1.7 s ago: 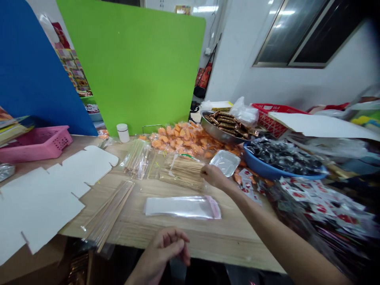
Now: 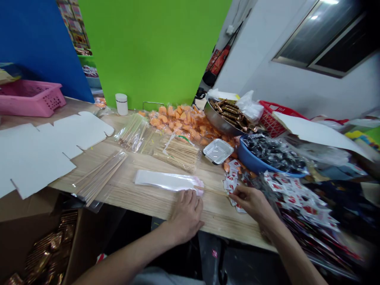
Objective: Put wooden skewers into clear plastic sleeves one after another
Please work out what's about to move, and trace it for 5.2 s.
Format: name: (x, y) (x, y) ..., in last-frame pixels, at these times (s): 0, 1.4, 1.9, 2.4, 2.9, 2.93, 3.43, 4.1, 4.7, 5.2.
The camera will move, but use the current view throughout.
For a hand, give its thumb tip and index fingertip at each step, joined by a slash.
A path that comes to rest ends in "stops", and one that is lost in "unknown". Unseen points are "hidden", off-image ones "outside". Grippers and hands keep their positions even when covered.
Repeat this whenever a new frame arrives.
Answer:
small bunch of wooden skewers: (215, 192) (189, 175) (192, 201) (191, 211) hidden hidden hidden hidden hidden (163, 245)
clear plastic sleeve: (169, 181) (185, 172) (171, 204) (174, 213) (190, 218) (190, 219) (191, 221) (195, 231) (185, 232) (166, 241)
left hand: (205, 224)/(202, 200) (152, 177)/(153, 179) (188, 207)/(189, 212) (190, 210)/(190, 223) (193, 214)/(197, 214) (192, 214)/(197, 214) (190, 222)/(203, 216) (196, 225)/(207, 220) (188, 218)/(197, 214) (187, 196)/(185, 198)
right hand: (228, 194)/(236, 203) (207, 189)/(209, 196) (199, 201)/(198, 204) (199, 198)/(192, 184) (201, 204)/(203, 203) (201, 205)/(203, 206) (201, 213)/(195, 217) (217, 233)/(219, 229) (217, 239)/(217, 246) (218, 252)/(218, 254)

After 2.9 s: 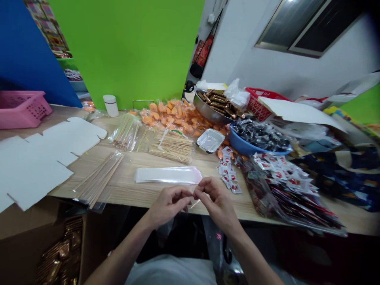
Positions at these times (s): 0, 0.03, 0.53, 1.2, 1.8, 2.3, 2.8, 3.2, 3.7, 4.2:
small bunch of wooden skewers: hidden hidden hidden hidden hidden (166, 231) (166, 244) (166, 241) (167, 243) (167, 230)
clear plastic sleeve: (190, 205) (190, 206) (191, 208) (196, 216) (186, 218) (168, 229) (168, 242) (168, 240) (168, 239) (172, 224)
left hand: (190, 200)/(194, 199) (190, 200)/(195, 199) (189, 207)/(201, 201) (195, 209)/(205, 203) (187, 204)/(195, 199) (183, 184)/(183, 187) (178, 200)/(178, 198) (173, 200)/(175, 204) (177, 207)/(176, 198) (179, 202)/(179, 211)
right hand: (197, 189)/(199, 188) (197, 190)/(199, 191) (198, 198)/(193, 202) (214, 213)/(215, 209) (216, 219)/(217, 225) (218, 230)/(218, 232) (183, 203)/(184, 206) (185, 206)/(180, 209) (180, 202)/(184, 202) (185, 202)/(190, 197)

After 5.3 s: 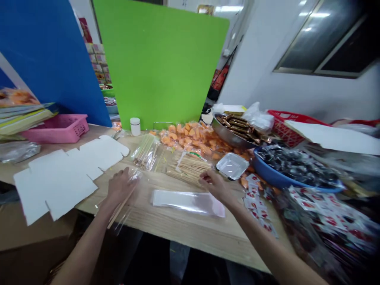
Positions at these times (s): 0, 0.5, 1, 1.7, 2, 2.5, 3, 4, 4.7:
small bunch of wooden skewers: (121, 206) (107, 204) (123, 196) stops
clear plastic sleeve: (123, 206) (107, 204) (123, 196) stops
small bunch of wooden skewers: hidden hidden (215, 201) (240, 209) (220, 206) (194, 197) (200, 197) (217, 201) (218, 223)
clear plastic sleeve: (187, 201) (187, 201) (187, 201) (195, 201) (194, 200) (195, 202) (196, 203) (214, 201) (214, 232)
left hand: (135, 179)/(131, 175) (143, 182)/(140, 172) (203, 190)/(203, 192) (236, 251)/(227, 222) (234, 251)/(226, 223) (191, 209)/(188, 211) (171, 199)/(172, 201) (167, 193)/(167, 195) (208, 225)/(207, 238)
right hand: (201, 180)/(200, 180) (198, 170)/(196, 172) (217, 204)/(222, 213) (257, 213)/(267, 221) (238, 208)/(243, 214) (215, 203)/(216, 209) (217, 201)/(217, 206) (238, 210)/(242, 218) (235, 206)/(225, 197)

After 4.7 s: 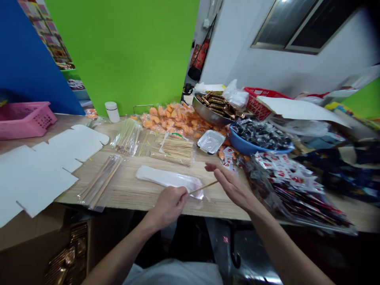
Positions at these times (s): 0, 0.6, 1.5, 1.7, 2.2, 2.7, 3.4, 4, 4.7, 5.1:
small bunch of wooden skewers: (195, 191) (178, 203) hidden hidden (173, 242) (175, 252) (171, 256) (97, 190) (100, 180) (100, 180)
clear plastic sleeve: (185, 196) (181, 202) (190, 229) (191, 227) (175, 236) (177, 247) (173, 250) (98, 190) (100, 182) (100, 182)
small bunch of wooden skewers: hidden hidden hidden hidden hidden hidden hidden hidden (177, 151) (188, 185)
right hand: (208, 174)/(201, 168) (197, 189)/(198, 183) (198, 215)/(192, 218) (201, 211)/(197, 214) (200, 202)/(197, 204) (186, 206)/(185, 206) (183, 211)/(184, 211) (178, 153)/(176, 153) (189, 154)/(187, 157) (192, 190)/(195, 192)

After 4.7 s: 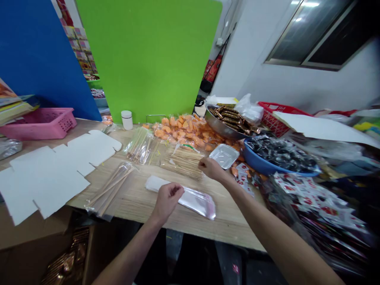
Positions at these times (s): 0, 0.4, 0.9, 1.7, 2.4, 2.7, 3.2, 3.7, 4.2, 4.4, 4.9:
small bunch of wooden skewers: (189, 162) (202, 202) (228, 217) (190, 195) (197, 192) (208, 193) (201, 211) (181, 221) (176, 254) (174, 276) (176, 283)
clear plastic sleeve: (184, 197) (184, 197) (181, 193) (180, 191) (187, 196) (198, 191) (186, 213) (183, 220) (180, 248) (179, 268) (180, 276)
left hand: (184, 189)/(186, 193) (200, 191)/(200, 196) (226, 253)/(221, 225) (225, 257)/(221, 227) (161, 185)/(162, 187) (165, 184)/(166, 186) (198, 209)/(194, 219) (206, 213)/(202, 225) (210, 221)/(212, 221) (208, 224)/(212, 216) (208, 236)/(217, 225)
right hand: (201, 167)/(199, 171) (206, 209)/(208, 211) (241, 221)/(249, 230) (207, 202)/(202, 199) (212, 200)/(212, 205) (223, 202)/(225, 208) (225, 201)/(220, 201) (212, 205)/(211, 189) (217, 212)/(217, 215) (220, 215)/(216, 217) (215, 223)/(209, 226)

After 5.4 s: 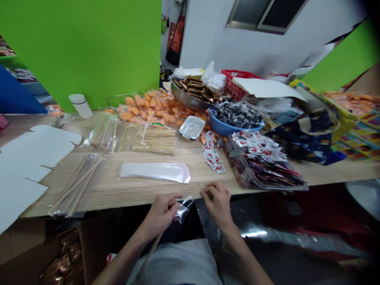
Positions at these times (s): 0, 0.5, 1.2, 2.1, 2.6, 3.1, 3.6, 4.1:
small bunch of wooden skewers: (151, 253) (159, 238) (161, 241) (63, 194) (67, 190) stops
clear plastic sleeve: (159, 241) (161, 233) (163, 238) (65, 194) (69, 191) stops
small bunch of wooden skewers: hidden hidden hidden hidden (158, 142) (156, 141) (157, 140) (166, 178)
left hand: (180, 205)/(185, 201) (174, 190)/(175, 190) (163, 196)/(166, 199) (99, 159)/(99, 148) (151, 169)/(153, 173) (165, 164)/(166, 168) (162, 175)/(162, 181) (162, 168)/(168, 171)
right hand: (205, 191)/(205, 194) (176, 192)/(178, 196) (179, 199)/(173, 202) (161, 145)/(159, 147) (171, 143)/(170, 146) (167, 145)/(167, 150) (170, 142)/(169, 146) (176, 185)/(180, 191)

